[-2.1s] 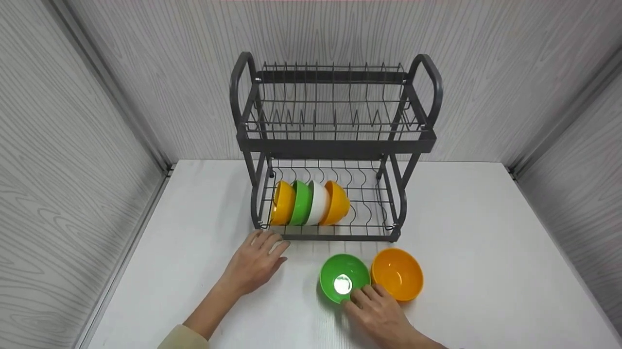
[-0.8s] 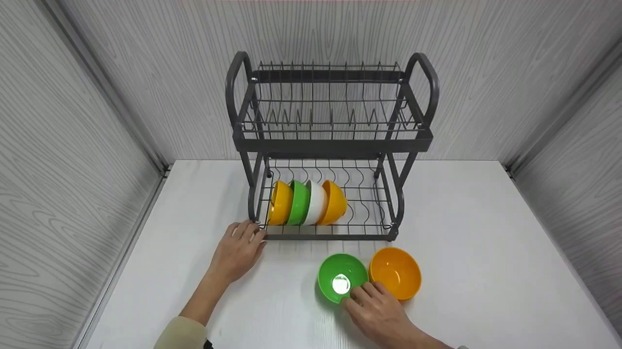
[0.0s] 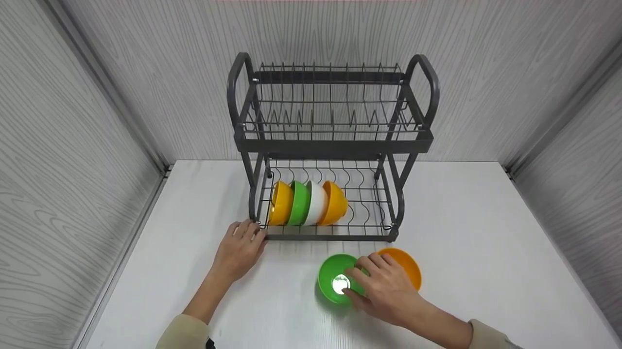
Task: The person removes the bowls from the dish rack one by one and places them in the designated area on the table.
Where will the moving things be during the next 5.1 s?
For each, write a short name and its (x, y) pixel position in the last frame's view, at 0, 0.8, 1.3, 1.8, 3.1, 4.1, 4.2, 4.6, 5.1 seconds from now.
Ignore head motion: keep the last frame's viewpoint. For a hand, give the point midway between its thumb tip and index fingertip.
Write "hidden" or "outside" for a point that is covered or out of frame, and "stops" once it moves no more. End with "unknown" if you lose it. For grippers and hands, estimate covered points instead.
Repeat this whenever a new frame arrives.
right hand: (341, 277) (333, 243) (331, 221) (331, 205) (322, 199) stops

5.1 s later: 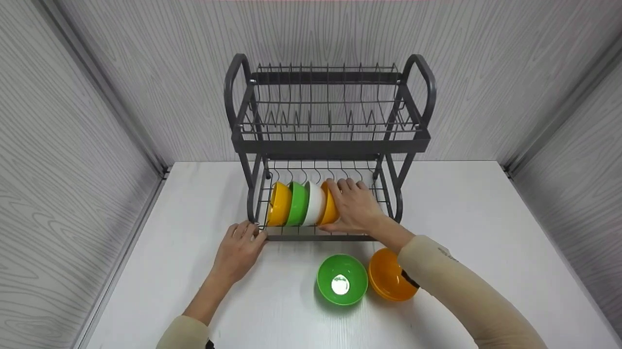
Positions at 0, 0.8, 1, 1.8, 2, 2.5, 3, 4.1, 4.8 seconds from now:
orange plastic bowl: (330, 205) (331, 205) (331, 205) (333, 203) (334, 202) (338, 202) (342, 203) (351, 204) (357, 208)
right hand: (320, 200) (320, 200) (321, 200) (323, 198) (325, 198) (329, 198) (333, 198) (343, 200) (351, 204)

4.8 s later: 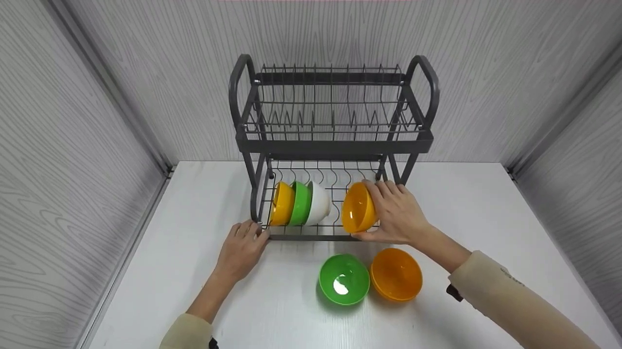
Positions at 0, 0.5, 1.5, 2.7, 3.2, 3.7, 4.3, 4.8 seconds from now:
orange plastic bowl: (360, 207) (364, 212) (373, 217) (368, 233) (366, 238) (365, 239) (369, 241) (373, 243)
left hand: (262, 230) (264, 231) (282, 238) (335, 250) (344, 253) (347, 254) (348, 256) (352, 257)
right hand: (354, 204) (359, 207) (370, 213) (366, 229) (364, 234) (363, 234) (368, 237) (376, 238)

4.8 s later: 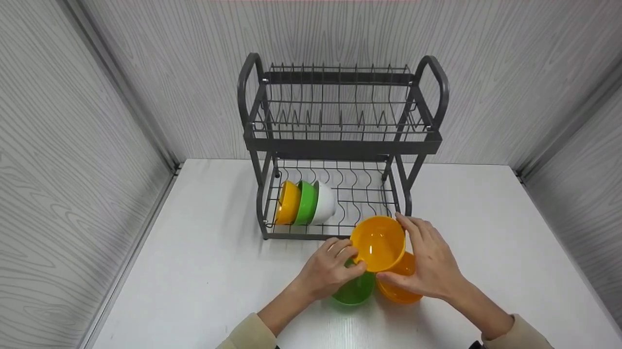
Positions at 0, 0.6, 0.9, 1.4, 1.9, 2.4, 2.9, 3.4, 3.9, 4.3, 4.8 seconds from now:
orange plastic bowl: (378, 244) (381, 248) (386, 250) (392, 252) (401, 257) (405, 266) (405, 271) stops
left hand: (357, 258) (362, 260) (366, 261) (370, 261) (378, 266) (382, 273) (383, 277) stops
right hand: (382, 239) (382, 252) (385, 262) (394, 272) (404, 279) (406, 288) (407, 293) (405, 294) (403, 295) stops

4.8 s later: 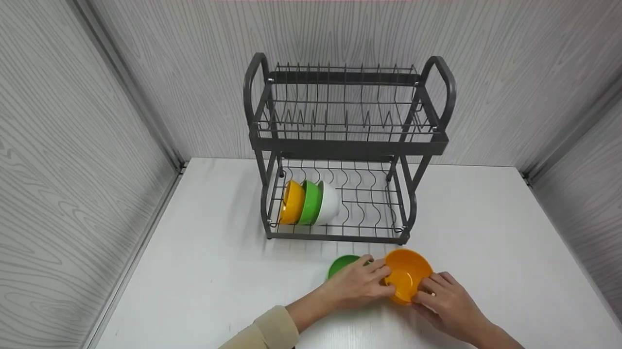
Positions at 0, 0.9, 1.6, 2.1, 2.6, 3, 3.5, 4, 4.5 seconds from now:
left hand: (385, 281) (375, 272) (329, 251) (298, 243) (281, 234) (278, 228) (274, 229) stops

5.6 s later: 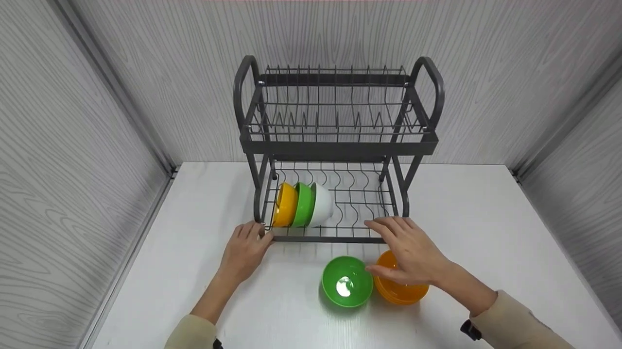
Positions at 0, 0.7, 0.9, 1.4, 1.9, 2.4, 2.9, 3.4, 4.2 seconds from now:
right hand: (361, 238) (337, 216) (331, 214) (322, 207) (316, 200) (309, 199) stops

